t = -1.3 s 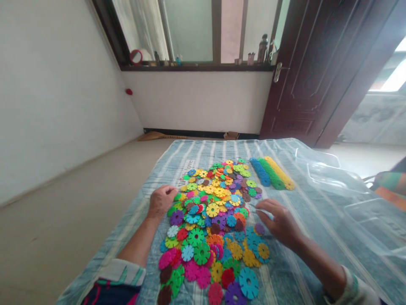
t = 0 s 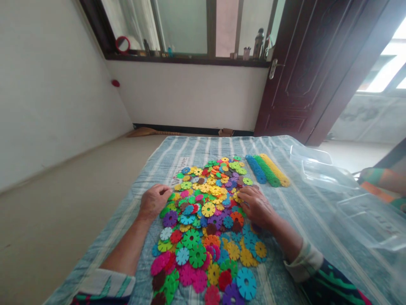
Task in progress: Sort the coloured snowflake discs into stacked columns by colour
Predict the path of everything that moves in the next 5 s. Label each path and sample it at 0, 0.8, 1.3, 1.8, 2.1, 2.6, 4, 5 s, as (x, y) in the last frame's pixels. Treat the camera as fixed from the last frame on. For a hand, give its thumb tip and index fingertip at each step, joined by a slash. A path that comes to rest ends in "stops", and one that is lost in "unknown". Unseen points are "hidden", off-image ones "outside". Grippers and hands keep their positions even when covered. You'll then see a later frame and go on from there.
yellow snowflake disc: (238, 197) (237, 194) (249, 182) (288, 177) (285, 181) (285, 182) (285, 185) hidden
yellow snowflake disc: hidden hidden hidden hidden hidden hidden (213, 190) (256, 176)
right hand: (241, 202)/(235, 199) (238, 198)/(235, 202) (252, 183)/(249, 190) (292, 177)/(287, 180) (287, 178)/(284, 179) (285, 185)/(285, 178) (211, 195)/(215, 198) (259, 175)/(254, 177)

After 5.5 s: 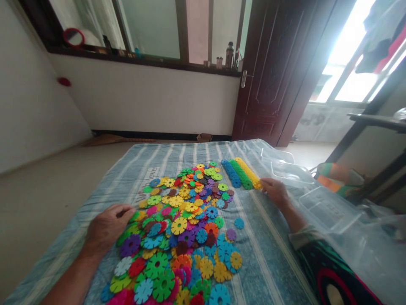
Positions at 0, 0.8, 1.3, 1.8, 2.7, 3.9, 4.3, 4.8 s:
yellow snowflake disc: hidden hidden hidden (193, 211) (201, 206) (261, 187) stops
right hand: (262, 182)/(258, 183) (258, 188)/(258, 182) (259, 186)/(260, 182) (196, 216)/(197, 215) (207, 208)/(205, 217) (263, 185)/(261, 187) (259, 189)/(259, 184) (258, 190)/(259, 183)

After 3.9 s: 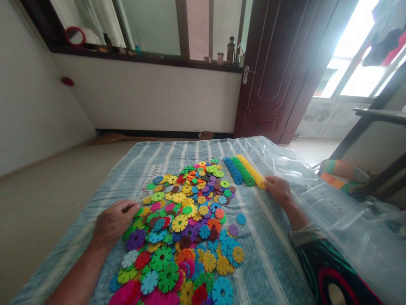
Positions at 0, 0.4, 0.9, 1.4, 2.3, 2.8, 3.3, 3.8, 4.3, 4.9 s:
yellow snowflake disc: hidden hidden hidden (190, 206) (190, 216) (264, 181) (263, 184) (263, 185) (264, 186) (261, 189)
right hand: (265, 182)/(263, 183) (261, 186)/(261, 181) (260, 186)/(261, 180) (240, 191)/(238, 190) (192, 217)/(193, 223) (266, 180)/(263, 181) (264, 182)/(262, 179) (261, 187)/(261, 182) (261, 186)/(265, 181) (195, 222)/(198, 215)

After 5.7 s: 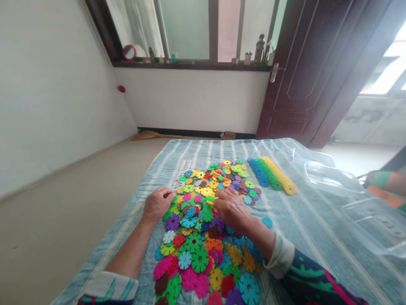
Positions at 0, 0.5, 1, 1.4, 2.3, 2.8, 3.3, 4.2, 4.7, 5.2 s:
yellow snowflake disc: (213, 202) (275, 178) (290, 186) (291, 190) (291, 192) (292, 194) (292, 194) hidden hidden hidden
yellow snowflake disc: hidden hidden hidden hidden hidden hidden (211, 184) (263, 181) (291, 190) (291, 188)
right hand: (215, 205)/(218, 211) (279, 178)/(275, 182) (295, 184)/(291, 188) (291, 190)/(292, 187) (290, 193)/(293, 192) (258, 199)/(255, 194) (214, 191)/(214, 190) (266, 181)/(262, 183) (296, 190)/(289, 187) (287, 192)/(290, 184)

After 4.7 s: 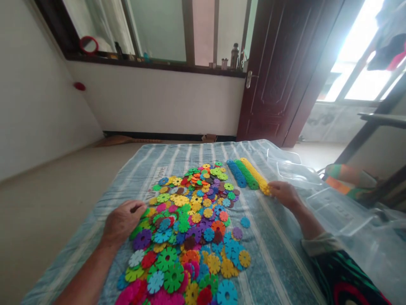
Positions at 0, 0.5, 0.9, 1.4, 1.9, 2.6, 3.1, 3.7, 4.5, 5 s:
yellow snowflake disc: hidden hidden hidden hidden hidden (197, 202) (196, 200) (249, 187) (271, 191) (270, 193)
right hand: (272, 189)/(266, 188) (265, 192)/(267, 184) (262, 189)/(266, 187) (261, 188)/(263, 183) (262, 189)/(264, 184) (208, 204)/(203, 207) (205, 204)/(200, 212) (252, 187)/(247, 188) (271, 193)/(270, 184) (268, 195)/(268, 187)

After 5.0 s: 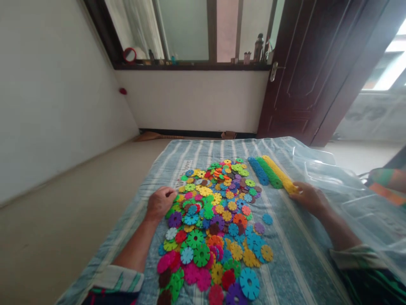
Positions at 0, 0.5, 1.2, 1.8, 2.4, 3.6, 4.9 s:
yellow snowflake disc: hidden (206, 193) (209, 195) (232, 206) (288, 190) (294, 192) (301, 201)
left hand: (175, 193)/(175, 196) (178, 192)/(180, 194) (207, 200)/(210, 198) (226, 205)/(227, 211) (234, 213)/(236, 219) (227, 211)/(230, 216) (202, 252)/(197, 250)
right hand: (291, 193)/(291, 185) (281, 189)/(279, 188) (264, 197)/(263, 203) (246, 209)/(241, 206) (293, 192)/(290, 197) (291, 194)/(291, 190) (245, 219)/(246, 221)

